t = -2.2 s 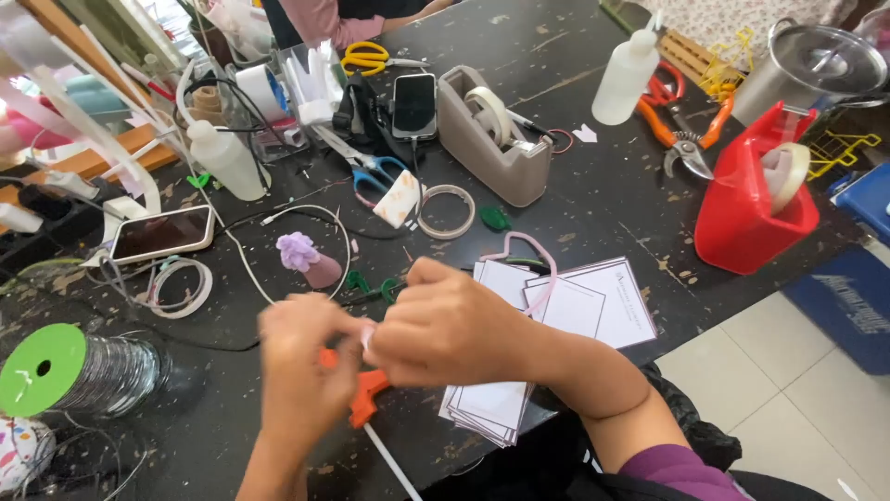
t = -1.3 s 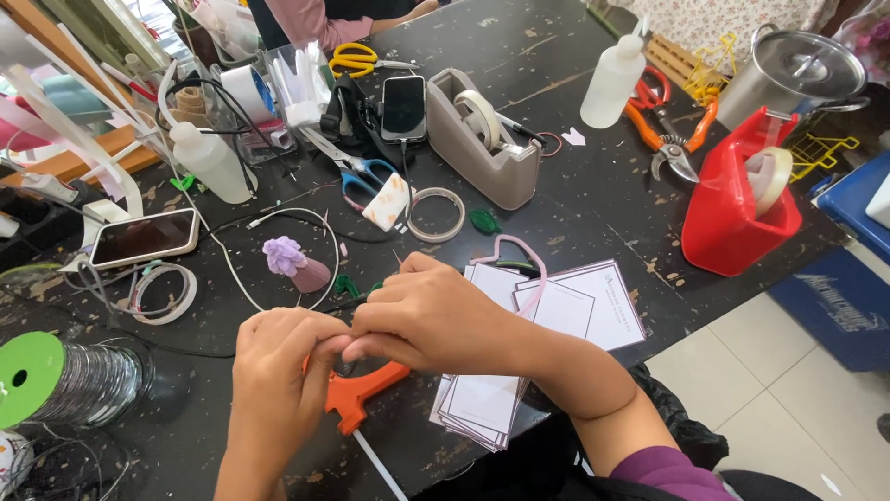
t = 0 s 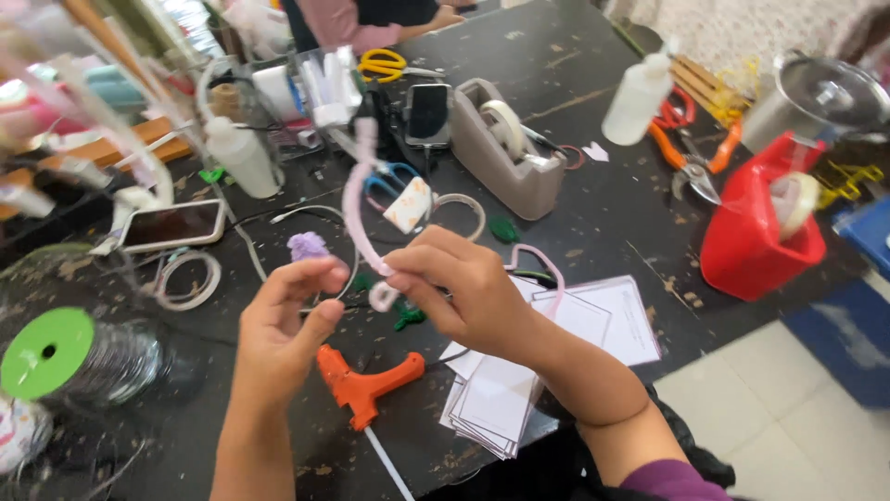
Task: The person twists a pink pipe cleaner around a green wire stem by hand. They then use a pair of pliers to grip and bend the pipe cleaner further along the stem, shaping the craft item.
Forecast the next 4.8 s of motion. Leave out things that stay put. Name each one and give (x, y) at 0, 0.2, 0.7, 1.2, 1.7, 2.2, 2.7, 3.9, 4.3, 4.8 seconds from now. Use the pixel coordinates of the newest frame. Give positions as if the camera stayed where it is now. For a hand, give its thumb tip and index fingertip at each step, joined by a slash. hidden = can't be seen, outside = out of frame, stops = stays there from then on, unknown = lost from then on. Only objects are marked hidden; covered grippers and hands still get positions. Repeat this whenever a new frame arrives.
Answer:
long pink pipe cleaner: (364, 248) (339, 272) (330, 283) (286, 305) (321, 303) (307, 332) (226, 325) (326, 362) (361, 426) (302, 352)
left hand: (343, 302)/(330, 261) (335, 293)/(318, 245) (344, 301)/(332, 281) (315, 309)/(319, 307) (362, 308)/(351, 279) (339, 318)/(344, 329) (220, 317)/(239, 323) (361, 328)/(353, 326) (386, 353)/(392, 386) (348, 351)/(303, 337)
right hand: (390, 277)/(381, 268) (371, 290)/(364, 283) (358, 295)/(352, 295) (367, 307)/(365, 328) (365, 299)/(366, 294) (369, 325)/(365, 353) (364, 331)/(368, 369) (377, 317)/(378, 320) (419, 357)/(424, 363) (374, 327)/(366, 336)

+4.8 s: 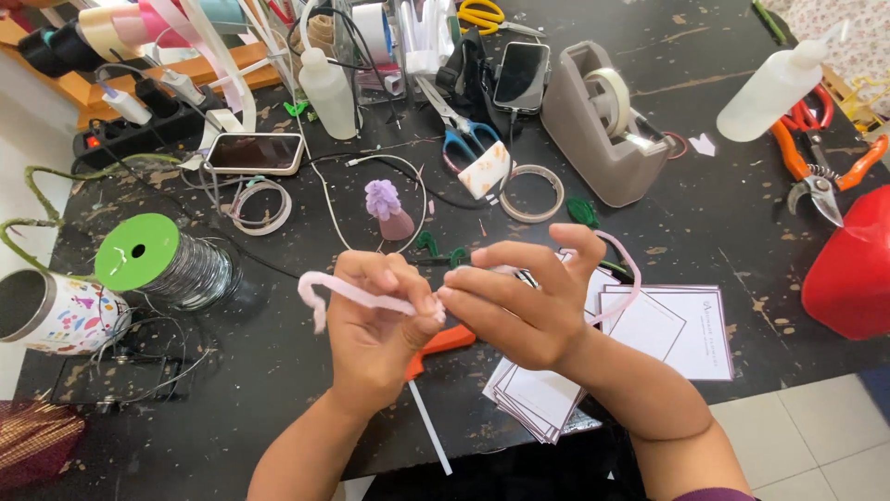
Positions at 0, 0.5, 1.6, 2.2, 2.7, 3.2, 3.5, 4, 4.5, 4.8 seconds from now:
long pink pipe cleaner: (389, 303) (396, 329) (370, 304) (382, 287) (378, 277) (404, 295) (391, 289) (434, 299) (409, 283) (376, 277)
left hand: (434, 312)/(391, 289) (444, 338)/(389, 306) (415, 285)/(369, 280) (436, 305)/(396, 281) (440, 301)/(437, 291) (442, 284)/(417, 272) (422, 281)/(407, 260) (440, 302)/(415, 267) (452, 325)/(433, 293) (444, 315)/(425, 293)
right hand: (467, 293)/(453, 300) (463, 314)/(463, 311) (460, 296)/(432, 294) (445, 311)/(455, 309) (448, 311)/(445, 304) (454, 266)/(447, 264) (437, 296)/(431, 281) (458, 301)/(449, 300) (460, 305)/(485, 299) (471, 289)/(500, 292)

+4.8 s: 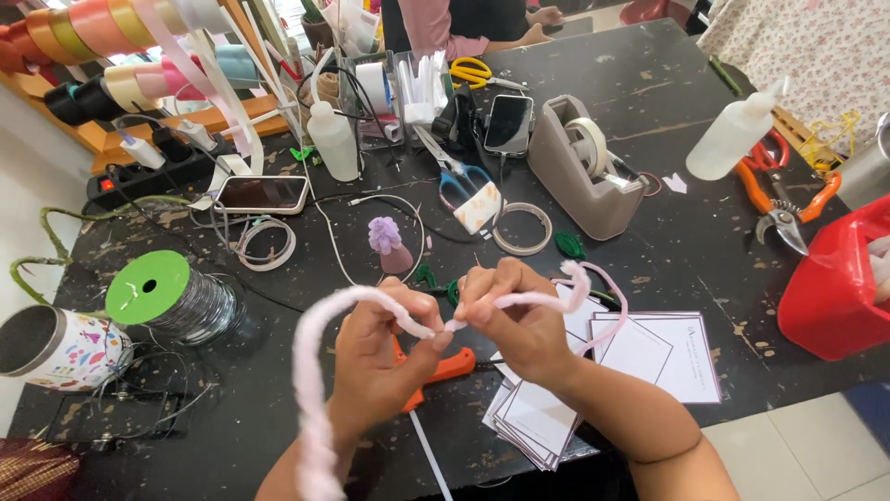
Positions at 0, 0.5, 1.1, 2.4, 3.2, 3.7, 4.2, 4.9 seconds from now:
long pink pipe cleaner: (382, 299) (373, 301) (341, 272) (375, 282) (374, 337) (379, 360) (364, 445) (364, 380)
left hand: (445, 333)/(427, 312) (431, 302)/(431, 305) (385, 299)/(393, 300) (448, 307)/(446, 302) (436, 320)/(417, 316) (449, 333)/(426, 333) (450, 354)/(443, 361) (438, 344)/(414, 337)
right hand: (469, 309)/(495, 312) (455, 294)/(471, 301) (558, 280)/(540, 270) (457, 292)/(466, 294) (451, 317)/(457, 315) (472, 338)/(475, 353) (463, 325)/(474, 342) (463, 341)/(460, 330)

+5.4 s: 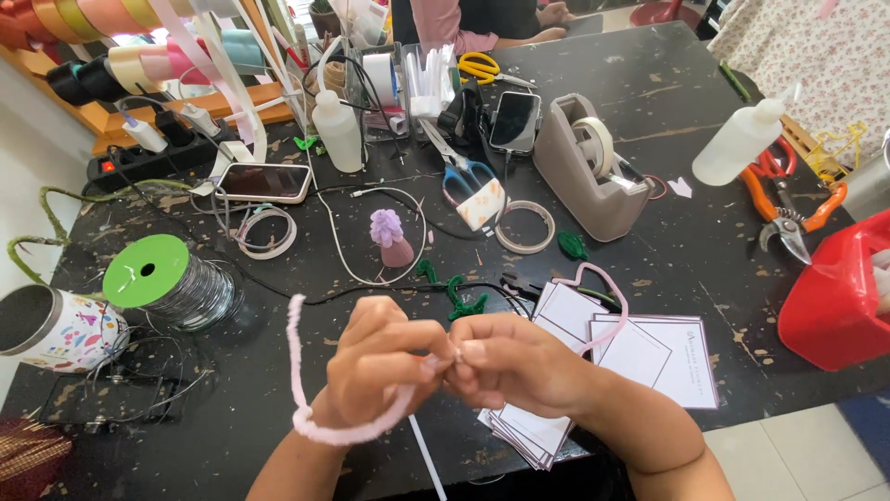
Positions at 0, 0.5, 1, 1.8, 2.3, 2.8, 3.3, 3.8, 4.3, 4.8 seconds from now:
long pink pipe cleaner: (341, 436) (335, 328) (355, 384) (342, 367) (333, 344) (344, 288) (279, 266) (531, 358) (585, 235) (605, 275)
left hand: (442, 371)/(426, 375) (435, 298)/(415, 295) (449, 315)/(432, 323) (444, 314)/(432, 319) (426, 337)/(437, 335) (420, 290)/(427, 280) (435, 291)/(430, 283) (447, 295)/(445, 290) (449, 301)/(440, 260) (448, 301)/(442, 276)
right hand: (462, 354)/(470, 377) (453, 289)/(459, 283) (462, 304)/(470, 310) (461, 312)/(449, 310) (482, 320)/(471, 326) (464, 301)/(464, 300) (462, 306)/(462, 301) (465, 289)/(465, 299) (460, 276)/(463, 285) (457, 284)/(460, 293)

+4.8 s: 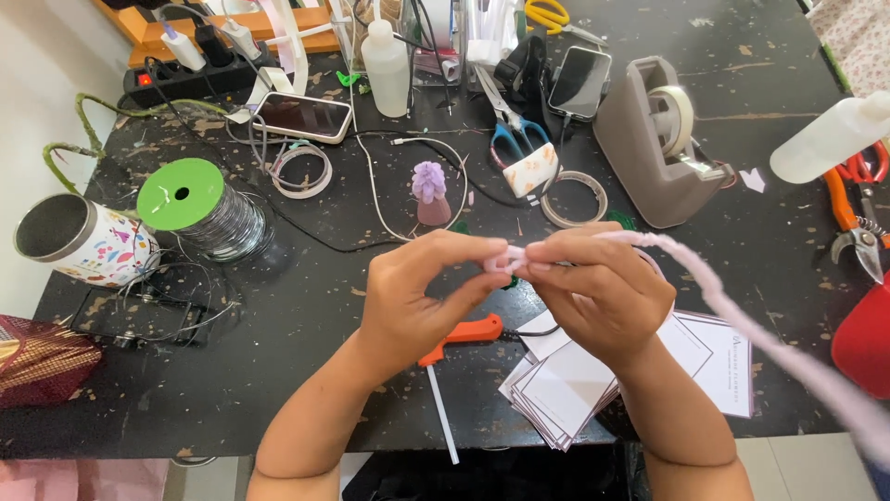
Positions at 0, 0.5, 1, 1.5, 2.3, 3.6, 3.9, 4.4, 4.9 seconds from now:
long pink pipe cleaner: (702, 273) (714, 272) (705, 287) (706, 311) (694, 327) (620, 316) (596, 345) (534, 368) (619, 277)
left hand: (506, 275)/(505, 247) (505, 278)/(518, 271) (507, 271)/(514, 257) (507, 289)/(518, 288) (507, 286)/(508, 270) (476, 252)/(475, 261) (482, 263)/(490, 262) (486, 246)/(475, 244) (500, 260)/(494, 254)
right hand: (518, 257)/(521, 267) (515, 257)/(526, 278) (518, 265)/(533, 283) (540, 269)/(567, 315) (543, 274)/(574, 319) (503, 277)/(531, 234) (517, 273)/(527, 267) (493, 286)/(493, 284) (524, 246)/(525, 258)

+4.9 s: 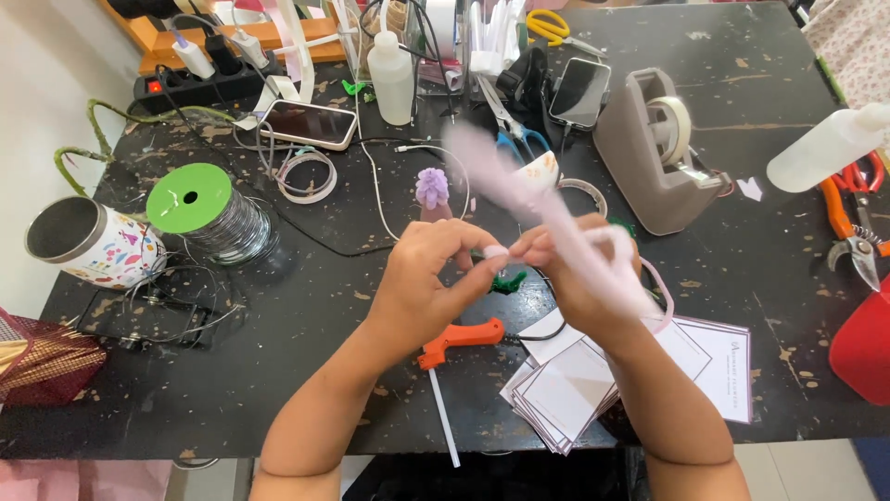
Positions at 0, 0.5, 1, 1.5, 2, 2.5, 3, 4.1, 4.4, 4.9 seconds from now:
long pink pipe cleaner: (619, 278) (529, 378) (504, 337) (510, 350) (660, 357) (565, 349) (551, 349) (526, 337) (578, 334) (524, 359)
left hand: (503, 261)/(498, 255) (503, 259)/(496, 250) (476, 241)/(472, 236) (474, 239)/(460, 238) (492, 254)/(491, 246) (512, 280)/(503, 253) (508, 262)/(505, 254) (498, 250)/(497, 245) (502, 258)/(502, 252) (502, 252)/(496, 246)
right hand: (526, 248)/(527, 259) (524, 267)/(515, 271) (518, 282)/(509, 280) (514, 262)/(508, 268) (519, 246)/(533, 254) (535, 269)/(532, 279) (522, 266)/(514, 276) (505, 260)/(525, 279) (511, 270)/(566, 229) (505, 269)/(506, 246)

